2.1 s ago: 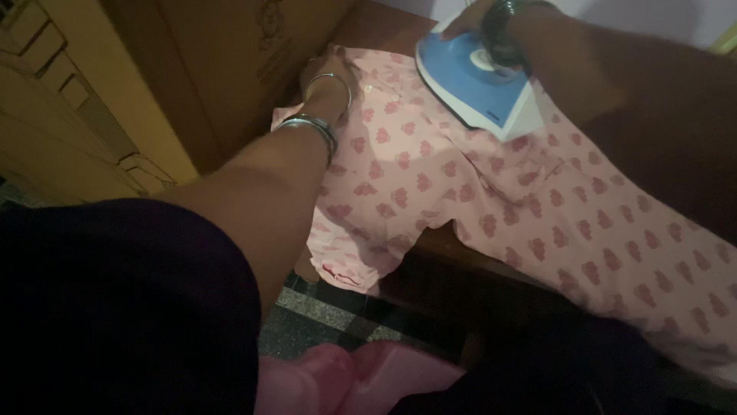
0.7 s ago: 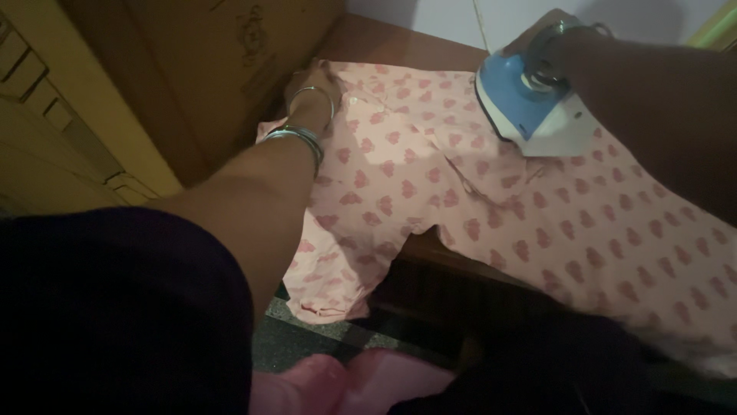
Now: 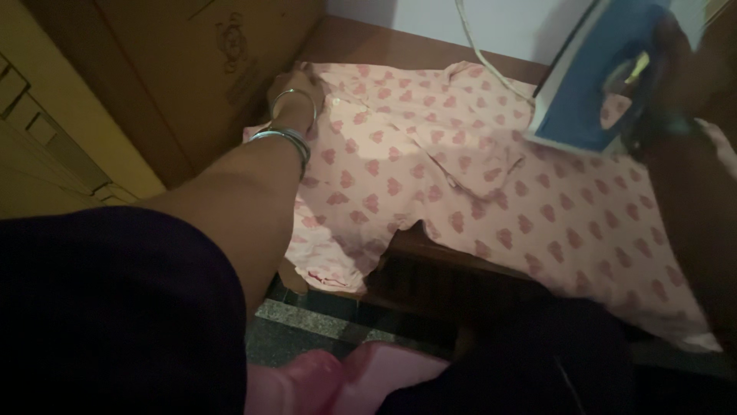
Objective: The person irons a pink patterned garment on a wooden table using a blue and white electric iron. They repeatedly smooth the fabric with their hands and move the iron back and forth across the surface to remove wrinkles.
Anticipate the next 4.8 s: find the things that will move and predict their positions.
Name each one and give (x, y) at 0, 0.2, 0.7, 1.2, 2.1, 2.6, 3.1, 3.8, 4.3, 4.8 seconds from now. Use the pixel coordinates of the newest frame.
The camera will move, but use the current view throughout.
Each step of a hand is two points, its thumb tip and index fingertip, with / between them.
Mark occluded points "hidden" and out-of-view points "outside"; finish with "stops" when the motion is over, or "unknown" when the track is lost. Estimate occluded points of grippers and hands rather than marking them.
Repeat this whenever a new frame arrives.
blue and white electric iron: (610, 75) (631, 91) (617, 107) stops
pink heart-patterned garment: (484, 184) (484, 184) (484, 184) (510, 193) (525, 195) (525, 195) (530, 192) (486, 202) stops
left hand: (316, 76)/(305, 76) (316, 73)/(306, 76) (348, 76)/(354, 64) (351, 67)/(346, 67) (436, 100)/(448, 82) (458, 104)/(448, 76) (466, 118)/(448, 75) (439, 92)/(440, 78) (327, 87)/(330, 80) (345, 102)/(340, 80)
right hand: (638, 33)/(650, 20) (680, 87)/(680, 79) (428, 160)/(431, 141) (424, 153)/(425, 151) (427, 146)/(460, 118) (432, 155)/(472, 127) (449, 150)/(476, 145) (419, 141)/(437, 109) (419, 141)/(413, 104) (417, 170)/(403, 141)

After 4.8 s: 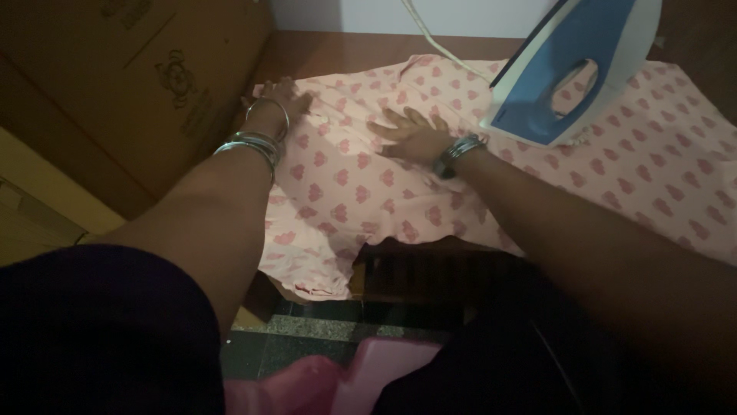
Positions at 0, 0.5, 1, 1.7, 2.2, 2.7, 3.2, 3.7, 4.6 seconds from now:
pink heart-patterned garment: (461, 190) (461, 190) (461, 190) (461, 190) (419, 174) stops
left hand: (309, 111)/(302, 90) (328, 117)/(283, 74) (326, 118)/(282, 73) (311, 101)/(297, 75) (297, 90)/(293, 88) (329, 115)/(287, 91) (333, 112)/(276, 80) (332, 110)/(262, 79) (332, 112)/(261, 76)
right hand: (387, 166)/(370, 140) (371, 133)/(377, 98) (331, 107)/(324, 85) (366, 81)/(382, 57) (363, 84)/(382, 57) (345, 97)/(383, 57) (354, 97)/(387, 57) (362, 80)/(406, 54) (312, 76)/(308, 76)

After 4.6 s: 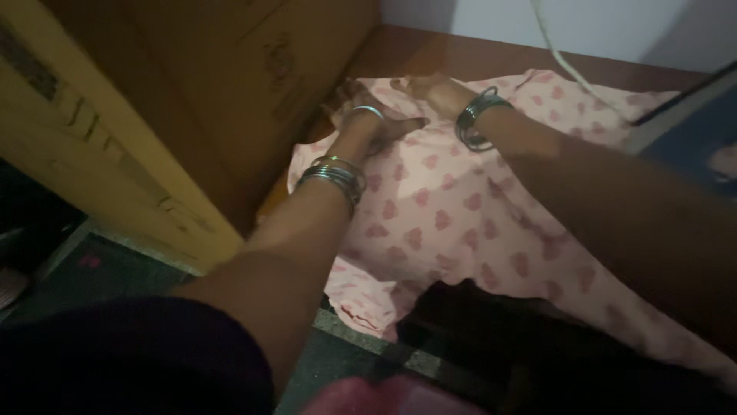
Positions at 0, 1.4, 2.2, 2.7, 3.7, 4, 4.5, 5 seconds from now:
left hand: (421, 128)/(353, 79) (419, 127)/(349, 80) (418, 127)/(351, 80) (412, 113)/(352, 70) (399, 160)/(371, 126) (400, 159)/(372, 126) (401, 153)/(372, 117) (434, 172)/(403, 135)
right hand: (405, 86)/(398, 84) (480, 82)/(484, 63) (485, 78)/(492, 63) (511, 191)/(511, 162) (518, 217)/(538, 181) (519, 219)/(540, 182) (527, 201)/(556, 158) (554, 247)/(575, 205)

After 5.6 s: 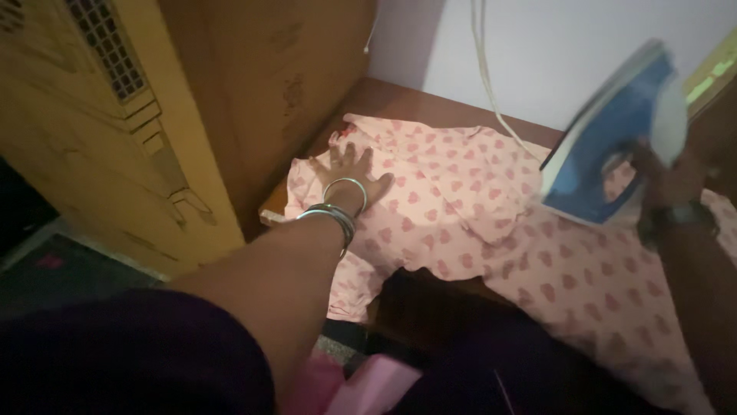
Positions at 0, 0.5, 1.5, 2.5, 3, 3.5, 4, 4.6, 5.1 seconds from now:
blue and white electric iron: (613, 141) (449, 128) (452, 141) (449, 142) (446, 134) (450, 134) (423, 128) (430, 127) (443, 133)
left hand: (389, 180)/(367, 149) (388, 180)/(352, 146) (356, 133)/(352, 114) (366, 144)/(357, 120) (372, 133)/(334, 102) (358, 123)/(351, 116) (352, 126)/(347, 121) (353, 124)/(344, 113) (360, 121)/(344, 115)
right hand: (636, 142)/(641, 140) (426, 112)/(446, 82) (434, 127)/(443, 118) (432, 128)/(442, 118) (424, 114)/(442, 110) (428, 112)/(445, 108) (398, 111)/(420, 106) (403, 106)/(426, 101) (422, 118)/(436, 110)

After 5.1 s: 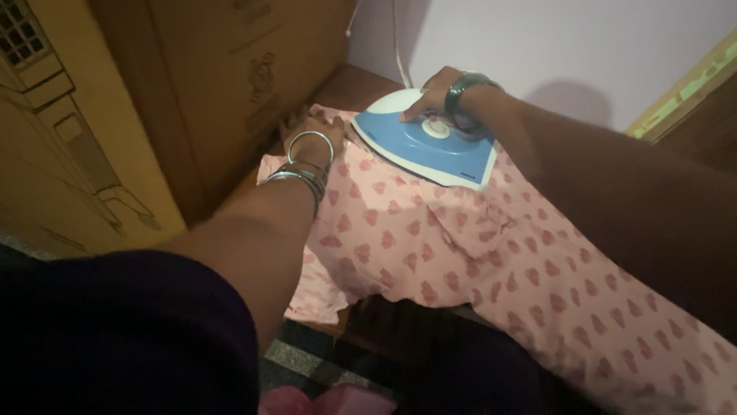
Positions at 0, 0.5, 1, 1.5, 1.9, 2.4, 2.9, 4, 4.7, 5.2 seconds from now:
blue and white electric iron: (428, 138) (447, 144) (451, 144) (456, 146) (474, 144) (511, 158) (514, 158) (533, 149) (507, 136) (505, 135)
left hand: (337, 119)/(319, 111) (347, 132)/(326, 118) (346, 130)/(321, 111) (342, 125)/(319, 114) (343, 130)/(323, 115) (345, 130)/(322, 115) (344, 130)/(324, 125) (488, 249)/(487, 213) (479, 250)/(486, 225) (520, 241)/(503, 197)
right hand: (406, 120)/(421, 111) (424, 112)/(448, 104) (431, 128)/(445, 107) (431, 123)/(452, 113) (445, 113)/(474, 108) (492, 123)/(523, 117) (495, 125)/(526, 117) (516, 135)/(530, 109) (485, 123)/(505, 101) (485, 121)/(506, 94)

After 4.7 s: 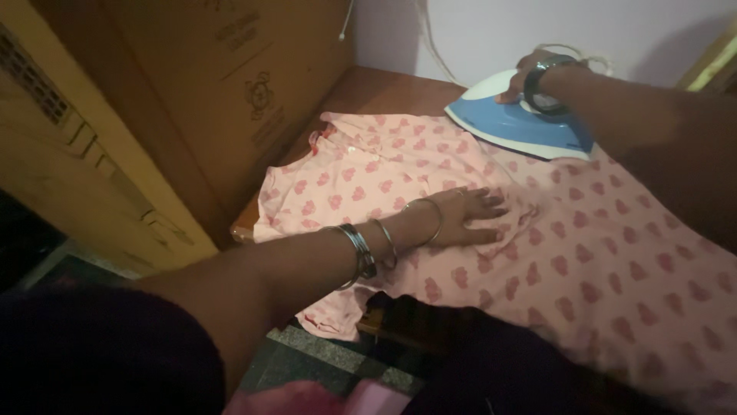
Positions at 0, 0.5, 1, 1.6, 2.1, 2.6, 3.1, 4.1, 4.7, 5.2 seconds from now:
blue and white electric iron: (524, 115) (522, 114) (537, 118) (527, 110) (582, 99) (627, 114) (649, 117) (666, 115) stops
pink heart-patterned garment: (518, 231) (518, 231) (520, 243) (529, 237) (529, 237) (529, 237) (529, 237) (546, 246) (547, 253) (575, 254)
left hand: (494, 241)/(504, 214) (532, 228)/(515, 182) (444, 142)/(438, 124) (448, 154)/(432, 122) (448, 157)/(429, 123) (447, 157)/(428, 124) (445, 157)/(428, 125) (501, 219)/(480, 219) (522, 232)/(483, 232) (491, 138)/(480, 133)
right hand: (499, 105)/(521, 77) (500, 103)/(522, 69) (498, 197)/(483, 171) (520, 112)/(517, 71) (602, 75)/(616, 59) (652, 121)/(666, 97) (654, 156)/(678, 135) (510, 220)/(528, 198) (531, 214)/(524, 210) (535, 224)/(537, 217)

